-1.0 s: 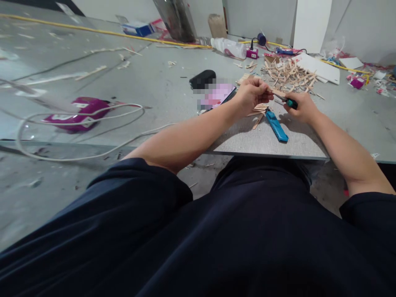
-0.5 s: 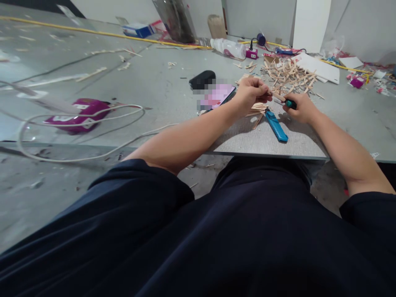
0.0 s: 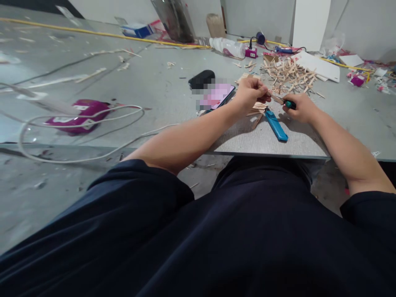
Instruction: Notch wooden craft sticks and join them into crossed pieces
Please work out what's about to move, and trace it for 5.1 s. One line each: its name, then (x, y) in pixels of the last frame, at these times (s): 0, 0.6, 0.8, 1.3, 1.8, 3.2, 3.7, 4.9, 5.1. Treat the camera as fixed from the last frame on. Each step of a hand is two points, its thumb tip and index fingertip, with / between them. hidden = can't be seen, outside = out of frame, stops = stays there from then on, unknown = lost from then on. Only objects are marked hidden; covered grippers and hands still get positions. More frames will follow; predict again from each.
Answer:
teal-handled pliers: (287, 102) (289, 98) (288, 99) (290, 96) (289, 97) (294, 92) (288, 101) (295, 107) (295, 107)
wooden craft stick: (274, 97) (271, 87) (273, 89) (275, 90) (274, 92) (270, 94) (269, 92) (257, 76) (260, 80)
wooden craft stick: hidden hidden hidden hidden hidden hidden hidden (261, 109) (280, 84)
left hand: (268, 87)/(263, 90) (263, 76)/(259, 83) (264, 77)/(260, 84) (269, 85)/(264, 84) (267, 90)/(266, 87) (262, 89)/(261, 85) (266, 91)/(263, 87) (257, 79)/(256, 75) (257, 81)/(255, 79)
right hand: (282, 110)/(282, 107) (285, 104)/(283, 103) (284, 105)/(281, 105) (282, 103)/(282, 100) (287, 104)/(282, 98) (290, 99)/(285, 91) (284, 108)/(283, 104) (263, 107)/(263, 108) (270, 84)/(278, 89)

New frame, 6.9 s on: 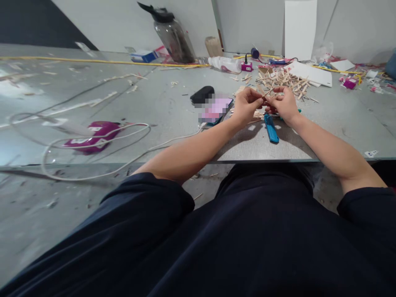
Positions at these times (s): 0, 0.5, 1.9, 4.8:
wooden craft stick: (264, 98) (257, 104) (251, 125) (236, 134)
wooden craft stick: (267, 95) (259, 106) (251, 129) (236, 134)
left hand: (264, 102)/(257, 98) (255, 87)/(255, 94) (253, 123)/(251, 122) (257, 122)/(253, 121)
right hand: (261, 92)/(272, 90) (256, 108)/(263, 105) (252, 126)/(257, 124) unknown

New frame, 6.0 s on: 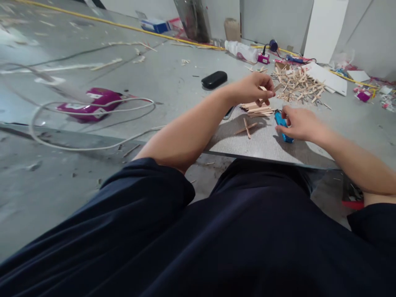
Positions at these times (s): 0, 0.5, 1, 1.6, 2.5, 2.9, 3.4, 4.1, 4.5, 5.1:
blue utility knife: (283, 127) (287, 116) (295, 106) (296, 107) (289, 111) (289, 115) (291, 123) (294, 117) (307, 113) (307, 128)
wooden craft stick: (277, 87) (272, 71) (280, 86) (274, 141) (272, 140) (274, 140) (274, 137) (269, 133) (271, 132) (273, 131)
left hand: (273, 99)/(272, 95) (271, 80)/(267, 80) (274, 96)/(272, 93) (271, 145)/(268, 142) (270, 171)/(266, 159) (275, 163)/(267, 157) (275, 152)/(270, 152) (269, 141)/(267, 147) (263, 138)/(267, 141) (268, 138)/(266, 141)
right hand: (278, 129)/(284, 121) (278, 107)/(280, 119) (292, 95)/(290, 110) (291, 95)/(288, 110) (280, 111)/(283, 117) (283, 113)/(285, 122) (286, 121)/(284, 131) (288, 121)/(289, 112) (304, 121)/(297, 110) (291, 137)/(291, 116)

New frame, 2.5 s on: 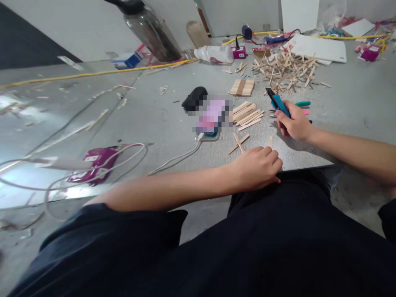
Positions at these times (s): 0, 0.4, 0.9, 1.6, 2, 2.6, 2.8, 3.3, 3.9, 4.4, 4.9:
blue utility knife: (281, 107) (282, 112) (287, 119) (287, 113) (301, 105) (306, 125) (306, 124) (305, 129) (301, 126) (296, 129) (298, 133)
wooden craft stick: (271, 144) (273, 144) (273, 139) (266, 137) (268, 134) (270, 133) (268, 133) (267, 137) (271, 139) (271, 136) hidden
left hand: (278, 178)/(271, 166) (280, 170)/(271, 165) (277, 157)/(272, 159) (268, 148)/(268, 154) (261, 146)/(266, 148) (266, 144)/(264, 148) (267, 146)/(266, 146) (283, 183)/(270, 149) (275, 168)/(272, 154) (278, 162)/(268, 155) (271, 147)/(268, 126)
right hand: (270, 110)/(277, 115) (274, 113)/(280, 120) (280, 121)/(281, 131) (282, 121)/(281, 108) (301, 117)/(288, 106) (289, 141)/(283, 117) (290, 138)/(283, 114) (285, 138)/(279, 130) (283, 134)/(276, 129) (283, 136)/(271, 126) (283, 141)/(272, 130)

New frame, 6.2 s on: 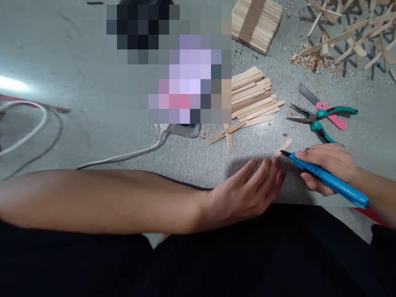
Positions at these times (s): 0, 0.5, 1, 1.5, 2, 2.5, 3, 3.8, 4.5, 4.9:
left hand: (274, 189)/(282, 172) (283, 197)/(273, 173) (276, 181)/(291, 149) (271, 182)/(302, 151) (271, 174)/(292, 147) (273, 180)/(291, 142) (272, 178)/(291, 141) (272, 172)/(296, 144) (272, 171)/(295, 144) (275, 173)/(294, 140)
right hand: (300, 175)/(292, 161) (300, 177)/(291, 161) (300, 177)/(290, 163) (299, 177)/(290, 164) (300, 177)/(290, 165) (298, 181)/(290, 166) (299, 179)/(289, 166) (301, 179)/(288, 164) (304, 181)/(287, 160) (305, 180)/(287, 161)

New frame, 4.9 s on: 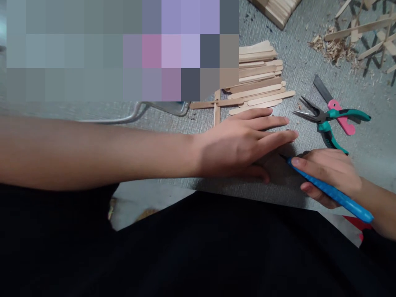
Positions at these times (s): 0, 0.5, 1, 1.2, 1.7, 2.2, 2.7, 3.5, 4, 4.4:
blue utility knife: (330, 191) (332, 192) (333, 194) (338, 197) (326, 200) (333, 199) (335, 196) (336, 194) (339, 191) (342, 190)
left hand: (270, 172)/(297, 140) (270, 169)/(292, 140) (268, 168)/(291, 139) (268, 168)/(293, 139) (273, 167)/(288, 143) (271, 171)/(257, 176) (271, 174)/(274, 165) (274, 192)/(272, 171) (259, 203)/(279, 162) (257, 201)/(282, 160)
right hand: (303, 186)/(287, 163) (304, 183)/(290, 167) (307, 185)/(293, 169) (309, 186)/(297, 170) (297, 188)/(289, 176) (303, 183)/(292, 176) (303, 183)/(295, 173) (304, 184)/(296, 171) (304, 179)/(298, 170) (307, 177)/(301, 167)

